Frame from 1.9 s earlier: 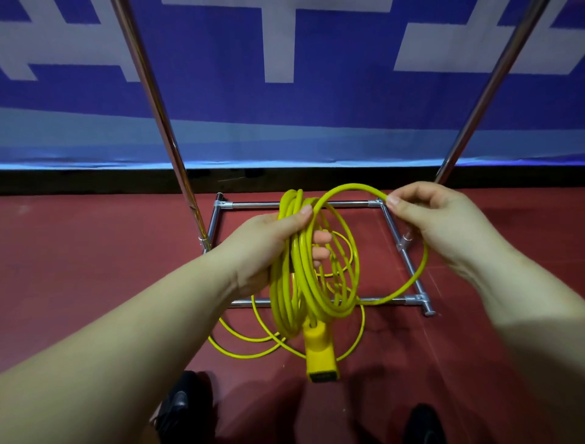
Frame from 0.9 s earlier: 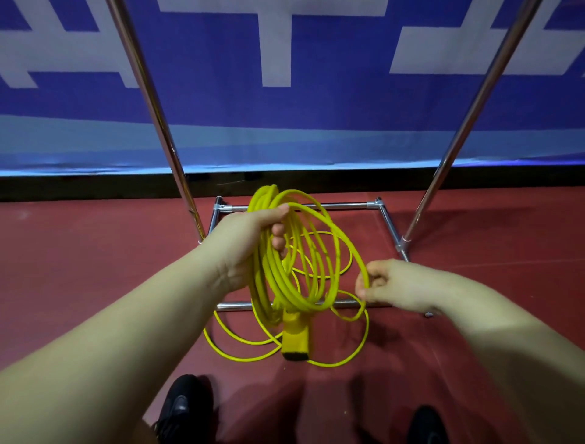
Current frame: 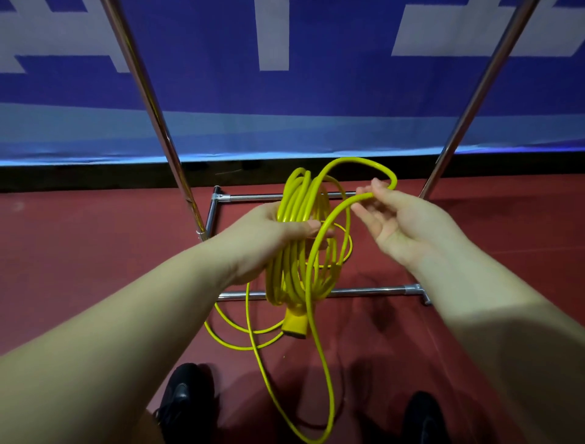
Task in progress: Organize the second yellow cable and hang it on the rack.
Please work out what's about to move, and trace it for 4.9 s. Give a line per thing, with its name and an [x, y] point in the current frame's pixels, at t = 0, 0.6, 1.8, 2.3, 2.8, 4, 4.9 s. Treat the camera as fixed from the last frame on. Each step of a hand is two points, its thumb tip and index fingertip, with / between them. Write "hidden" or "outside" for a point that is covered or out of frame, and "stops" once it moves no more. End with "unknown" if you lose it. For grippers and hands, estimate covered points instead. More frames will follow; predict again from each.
yellow extension cable: [303, 249] [291, 246] [311, 289] [309, 310] [306, 339] [257, 248] [309, 257]
left hand: [321, 222]/[327, 221] [304, 206]/[310, 208] [333, 291]/[314, 282] unknown
right hand: [366, 182]/[367, 183] [304, 258]/[318, 237] [344, 201]/[325, 200] unknown

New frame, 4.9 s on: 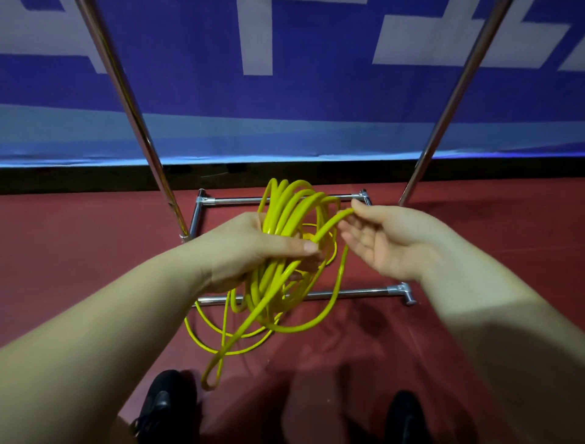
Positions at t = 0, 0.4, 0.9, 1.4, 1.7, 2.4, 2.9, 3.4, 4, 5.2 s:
yellow extension cable: [285, 261] [272, 257] [248, 250] [254, 259] [258, 268] [247, 246] [210, 228] [269, 252] [267, 253] [223, 253]
left hand: [324, 259]/[322, 254] [299, 211]/[303, 223] [255, 187]/[261, 189] [267, 188]/[259, 209] [281, 183]/[276, 225] [236, 175]/[241, 183] [222, 171]/[221, 180] [302, 246]/[303, 248] [283, 195]/[295, 202] [241, 189]/[235, 201]
right hand: [344, 202]/[344, 207] [295, 224]/[303, 257] [281, 282]/[286, 278] [320, 217]/[312, 198] [300, 234]/[285, 212] [310, 329]/[309, 330] [353, 242]/[351, 253] [353, 206]/[351, 213] [287, 269]/[301, 262] [337, 228]/[329, 209]

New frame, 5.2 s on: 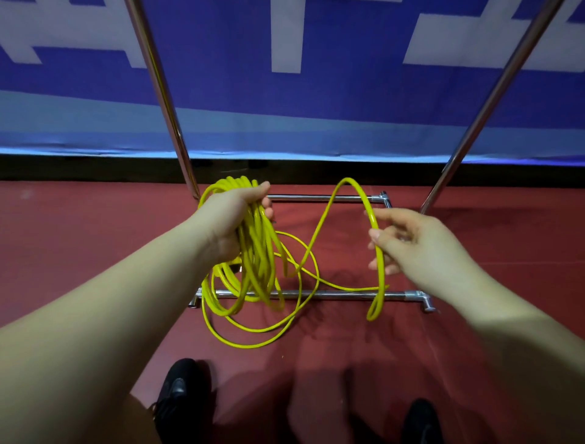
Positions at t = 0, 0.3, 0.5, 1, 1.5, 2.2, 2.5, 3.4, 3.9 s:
yellow extension cable: [254, 247] [286, 260] [300, 267] [289, 258] [278, 255] [248, 236] [232, 216] [312, 251] [284, 236]
left hand: [273, 185]/[269, 197] [327, 218]/[310, 237] [350, 225]/[340, 238] [290, 173]/[303, 213] [299, 176]/[293, 212] [242, 168]/[245, 166] [253, 178]/[260, 179] [348, 249]/[349, 249] [302, 189]/[309, 194]
right hand: [369, 229]/[361, 209] [357, 207]/[358, 209] [345, 208]/[346, 210] [344, 215]/[330, 211] [318, 228]/[305, 221] [359, 267]/[354, 272] [381, 218]/[376, 222] [396, 180]/[392, 187] [303, 257]/[319, 267]

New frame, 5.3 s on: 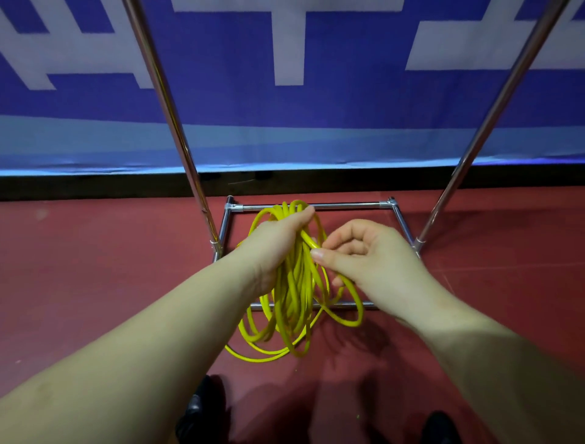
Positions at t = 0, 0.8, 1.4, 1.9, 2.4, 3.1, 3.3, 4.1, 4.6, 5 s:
yellow extension cable: [292, 275] [249, 248] [267, 232] [322, 262] [290, 261] [260, 261] [274, 266] [291, 258] [243, 251] [233, 232]
left hand: [320, 210]/[323, 237] [226, 166]/[228, 188] [294, 199]/[284, 212] [364, 263]/[340, 257] [313, 221]/[316, 227] [263, 184]/[269, 194] [294, 189]/[288, 218] [299, 190]/[302, 216] [232, 179]/[228, 194] [249, 187]/[243, 193]
right hand: [308, 249]/[317, 245] [369, 275]/[369, 283] [413, 191]/[415, 203] [394, 207]/[397, 214] [314, 260]/[333, 275] [360, 239]/[356, 219] [382, 218]/[373, 230] [310, 276]/[321, 288] [375, 281]/[370, 283] [392, 220]/[390, 224]

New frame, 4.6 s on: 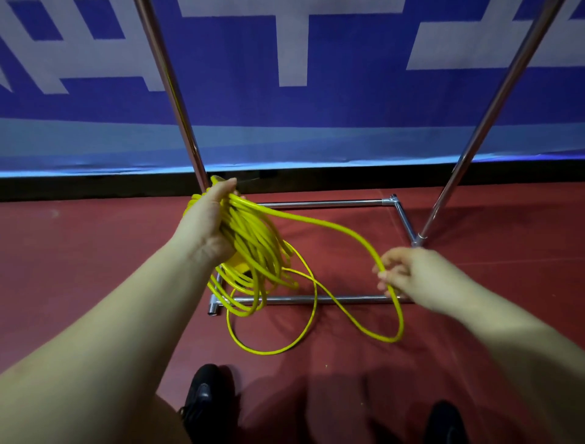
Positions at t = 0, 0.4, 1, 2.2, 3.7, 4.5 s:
yellow extension cable: [253, 245] [244, 228] [308, 255] [289, 221] [303, 249] [248, 229]
left hand: [242, 179]/[239, 192] [259, 186]/[252, 192] [349, 256]/[341, 249] [306, 177]/[309, 185] [305, 199]/[304, 208] [268, 201]/[265, 196]
right hand: [376, 273]/[372, 275] [392, 216]/[390, 219] [385, 201]/[385, 207] [339, 231]/[343, 215] [331, 256]/[334, 257] [398, 219]/[393, 220]

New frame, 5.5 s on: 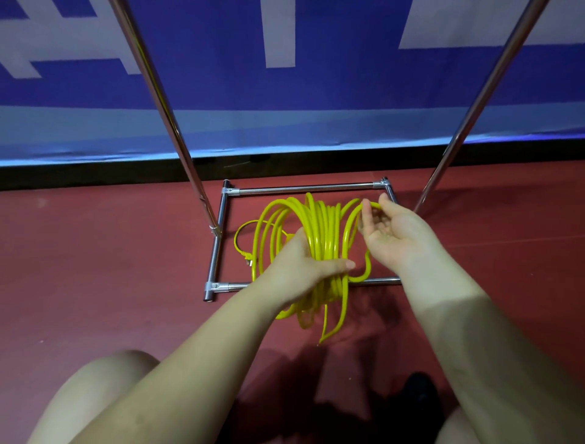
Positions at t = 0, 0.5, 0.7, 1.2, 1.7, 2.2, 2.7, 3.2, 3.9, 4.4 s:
yellow extension cable: [315, 252] [286, 253] [282, 257] [275, 250] [312, 256] [307, 261] [273, 247] [294, 263] [279, 247] [272, 248]
left hand: [355, 263]/[336, 243] [304, 211]/[289, 217] [291, 208]/[282, 217] [286, 204]/[284, 206] [346, 240]/[338, 238] [328, 225]/[322, 229] [270, 188]/[272, 196] [316, 209]/[317, 219] [282, 183]/[289, 198] [260, 176]/[266, 193]
right hand: [376, 191]/[371, 198] [311, 255]/[330, 251] [311, 263]/[321, 259] [354, 212]/[345, 186] [355, 201]/[352, 202] [318, 250]/[334, 247] [345, 262]/[341, 252] [346, 219]/[334, 203] [323, 279]/[317, 285] [339, 298]/[327, 299]

